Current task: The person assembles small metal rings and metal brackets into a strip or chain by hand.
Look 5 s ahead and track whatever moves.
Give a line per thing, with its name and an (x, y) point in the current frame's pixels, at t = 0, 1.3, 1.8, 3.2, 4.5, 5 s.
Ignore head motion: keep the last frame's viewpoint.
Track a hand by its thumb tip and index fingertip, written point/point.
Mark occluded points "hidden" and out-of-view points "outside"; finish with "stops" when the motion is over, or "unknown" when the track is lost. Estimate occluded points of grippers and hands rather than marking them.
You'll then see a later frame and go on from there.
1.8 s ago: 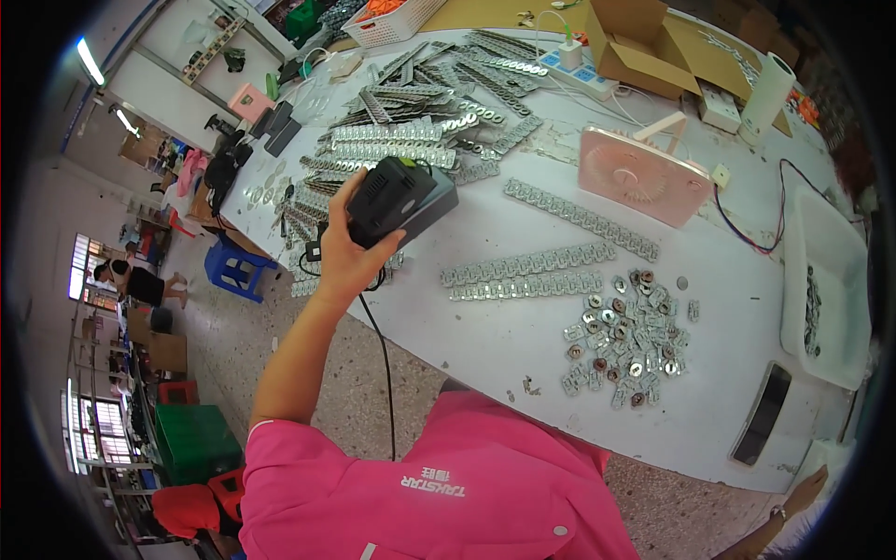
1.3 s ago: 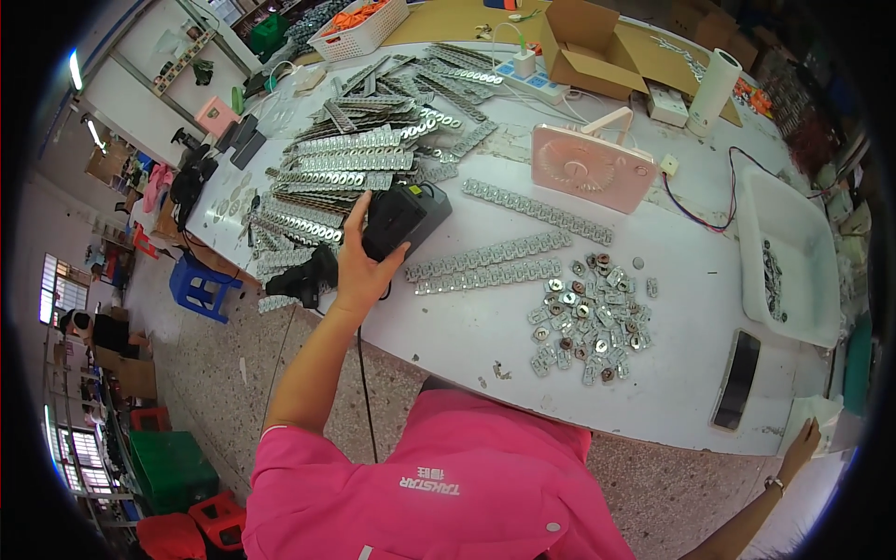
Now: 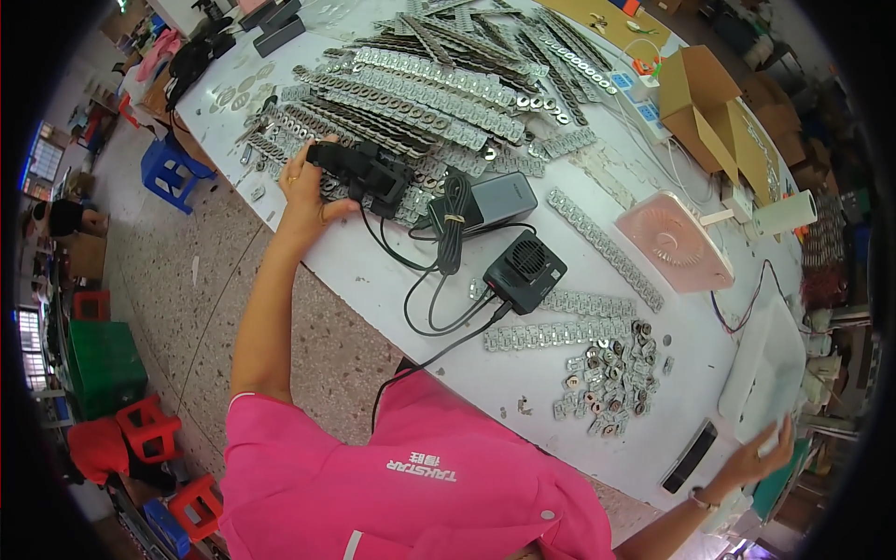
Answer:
grey power bank: (486, 203) (445, 252) (431, 232) (449, 232) stops
black camera mount with strap: (364, 172) (369, 154) (354, 164) stops
bundled black cable: (452, 221) (445, 281) (427, 282) (419, 300) stops
bunch of keys: (260, 115) (260, 115) (260, 115) (635, 333) (732, 463) (721, 446)
left hand: (360, 212)/(328, 143) (362, 184)/(337, 131) (326, 193)/(298, 162) (426, 217)/(414, 182) (245, 138)/(240, 130) (207, 125)/(205, 131)
right hand: (772, 422)/(784, 415) (474, 269)/(444, 223) (450, 256)/(437, 203) (645, 340)/(666, 302) (728, 453)/(733, 453) (719, 483)/(733, 482)

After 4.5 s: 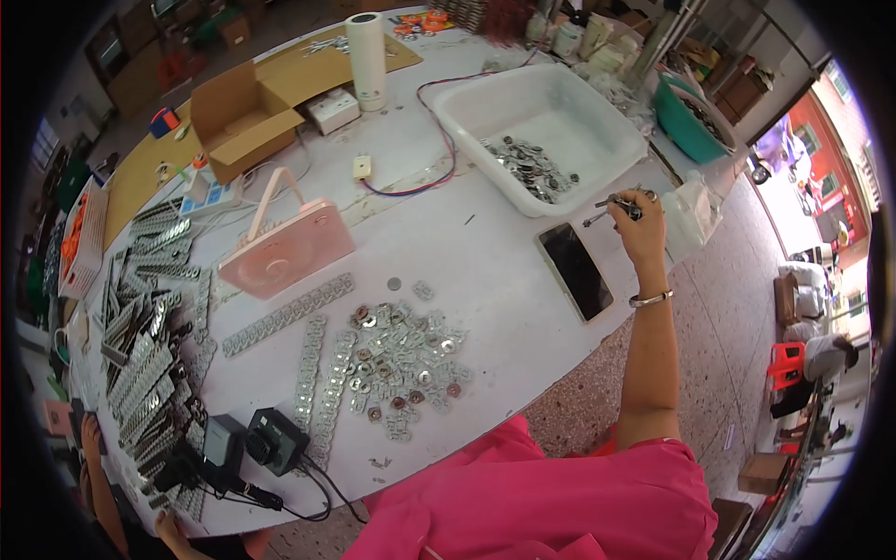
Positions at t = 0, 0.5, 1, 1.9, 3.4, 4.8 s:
bunch of keys: (623, 209) (600, 213) stops
white plastic tissue pack: (692, 213) (692, 208) (671, 199) (678, 204) (681, 205) (681, 195)
metal bracket strip: hidden hidden hidden (84, 419) (647, 196) (643, 200)
left hand: (163, 501)/(157, 500) (143, 523)/(147, 526) (152, 550)/(150, 549) (105, 440)/(96, 408) (668, 227)/(647, 223) (656, 235)/(646, 236)
right hand: (611, 207)/(616, 199) (648, 223)/(658, 202) (670, 230)/(675, 214) (684, 212)/(688, 210) (690, 224)/(683, 221) (677, 236)/(681, 235)

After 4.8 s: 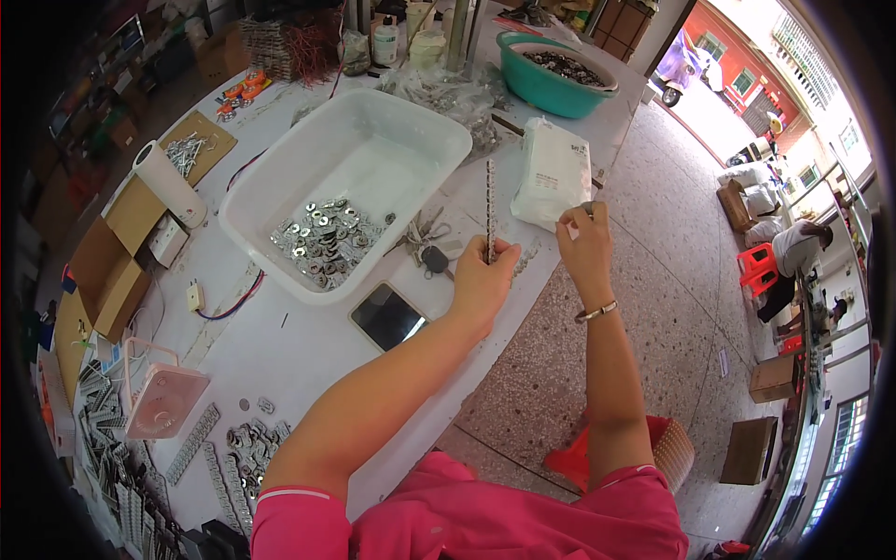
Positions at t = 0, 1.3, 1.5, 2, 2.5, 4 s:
white tissue: hidden (340, 459) (316, 472) (307, 473) (338, 444) (355, 412)
metal bracket strip: (490, 210) (241, 416) (223, 439) (230, 446) (260, 432) (279, 417)
left hand: (518, 247)/(508, 252) (306, 445)/(301, 435) (282, 463)/(283, 446) (288, 472)/(279, 452) (314, 459)/(311, 436) (326, 434)/(339, 416)
right hand: (561, 228)/(566, 225) (366, 391)/(316, 392) (341, 462)/(303, 445) (334, 476)/(306, 444) (347, 406)/(343, 391) (346, 465)/(355, 428)

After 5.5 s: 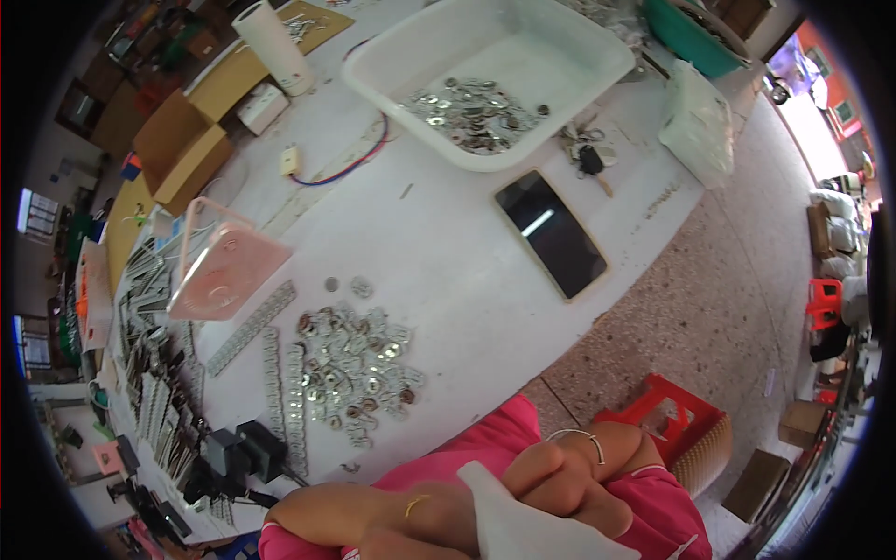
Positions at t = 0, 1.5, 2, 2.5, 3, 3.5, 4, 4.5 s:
white tissue: (532, 525) (569, 384) (572, 538) (552, 550) (551, 537) (552, 471) (737, 551) hidden
metal bracket strip: hidden (387, 474) hidden hidden hidden (434, 528) (439, 445) (397, 444)
left hand: outside/(497, 542) (520, 387)/(540, 365) (502, 554)/outside (564, 503)/(555, 492) outside (509, 482)/(523, 456) (494, 426)/(517, 361) (390, 433)/(426, 367)
right hand: outside (532, 384)/(542, 272) (679, 526)/(633, 550) outside outside (540, 478)/(577, 448) unknown

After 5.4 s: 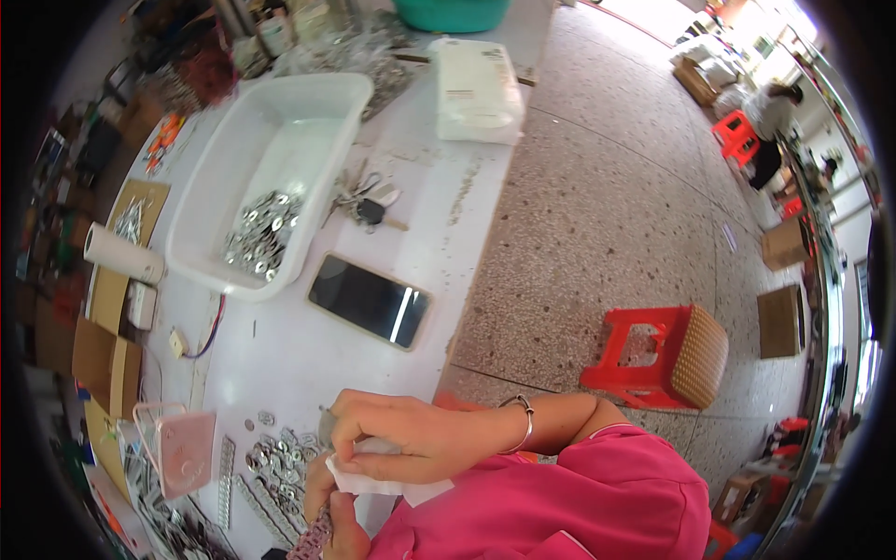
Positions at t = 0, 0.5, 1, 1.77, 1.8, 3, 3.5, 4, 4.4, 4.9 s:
white tissue: (389, 477) (348, 468) (475, 339) (384, 146) (388, 143) hidden hidden hidden hidden hidden
metal bracket strip: (312, 538) (286, 545) outside outside outside (219, 423) (250, 457) (260, 545) outside outside
left hand: (341, 483)/(343, 456) (332, 498)/(346, 471) (325, 528)/(342, 497) (315, 525)/(331, 501) (314, 523)/(329, 499) (261, 559)/(228, 541) outside/(266, 559) outside outside outside
right hand: (354, 468)/(345, 455) (362, 464)/(321, 462) (503, 278)/(489, 270) (418, 106)/(410, 94) (422, 104)/(416, 94) (228, 438)/(230, 439) (271, 473)/(261, 467) (274, 542)/(250, 541) outside (259, 551)/outside

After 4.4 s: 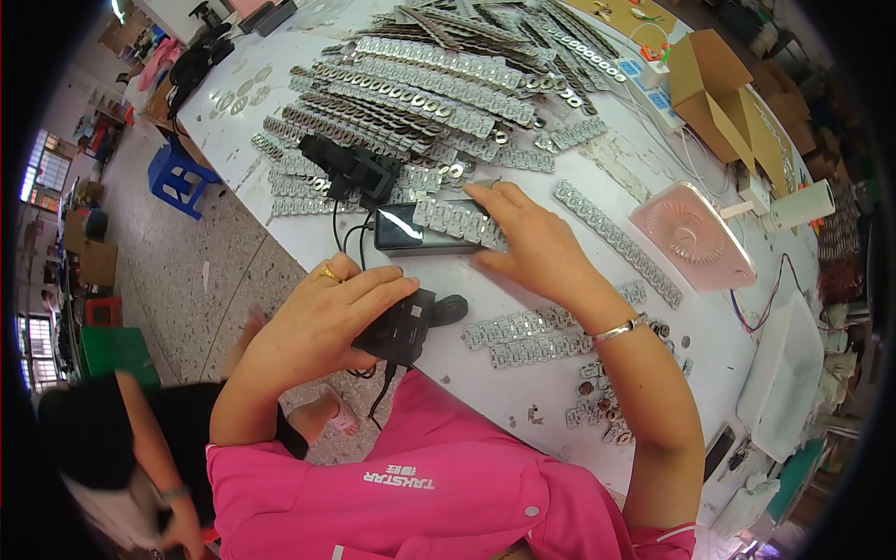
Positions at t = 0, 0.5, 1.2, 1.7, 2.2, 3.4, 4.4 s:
black electronic box with fan vent: (396, 325) (428, 296) (400, 249) (409, 230) stops
grey power bank: (427, 231) (456, 210) (505, 180) (507, 172) stops
bundled black cable: (445, 311) (445, 311) (445, 311) (452, 300) (456, 264) (443, 283) (443, 283)
metal bracket strip: (459, 223) (495, 191) (545, 172) (567, 310) (565, 336) (592, 259) (559, 278)
long metal bracket strip: (546, 321) (546, 321) (546, 321) (546, 321) (595, 314) (631, 267) (631, 267)
long metal bracket strip: (549, 349) (549, 349) (549, 349) (549, 349) (552, 354) (634, 283) (634, 283)
left hand: (365, 355)/(413, 286) (399, 319)/(450, 257) (377, 281)/(417, 214) (422, 350)/(451, 313) (436, 289)/(460, 276) (597, 204)/(614, 217) (581, 241)/(611, 237)
right hand: (483, 257)/(477, 194) (516, 223)/(494, 172) (561, 200)/(550, 148) (580, 336)/(579, 292) (583, 369)/(588, 326) (576, 392)/(593, 365) (672, 338)/(675, 335)

